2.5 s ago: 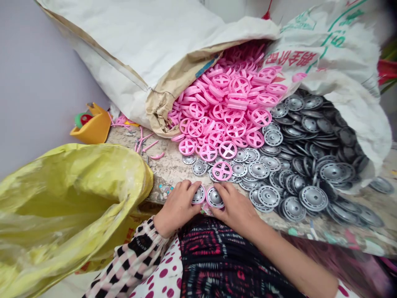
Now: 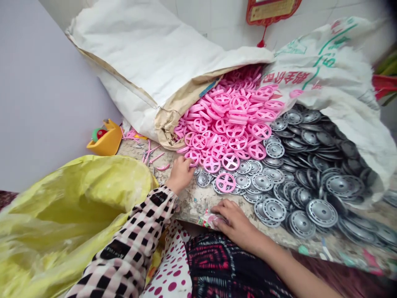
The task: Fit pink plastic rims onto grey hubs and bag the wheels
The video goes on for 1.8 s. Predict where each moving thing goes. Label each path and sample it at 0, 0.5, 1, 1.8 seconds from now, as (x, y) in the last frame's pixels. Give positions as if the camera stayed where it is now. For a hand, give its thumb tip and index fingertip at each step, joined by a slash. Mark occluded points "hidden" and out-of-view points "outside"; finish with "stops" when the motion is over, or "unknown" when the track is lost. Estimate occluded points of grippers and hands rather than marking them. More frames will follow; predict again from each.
pink plastic rim: (192, 158) (192, 158) (191, 159) (189, 181)
left hand: (193, 168)/(193, 162) (195, 165)/(195, 164) (193, 166)/(191, 165) (189, 190)/(191, 188)

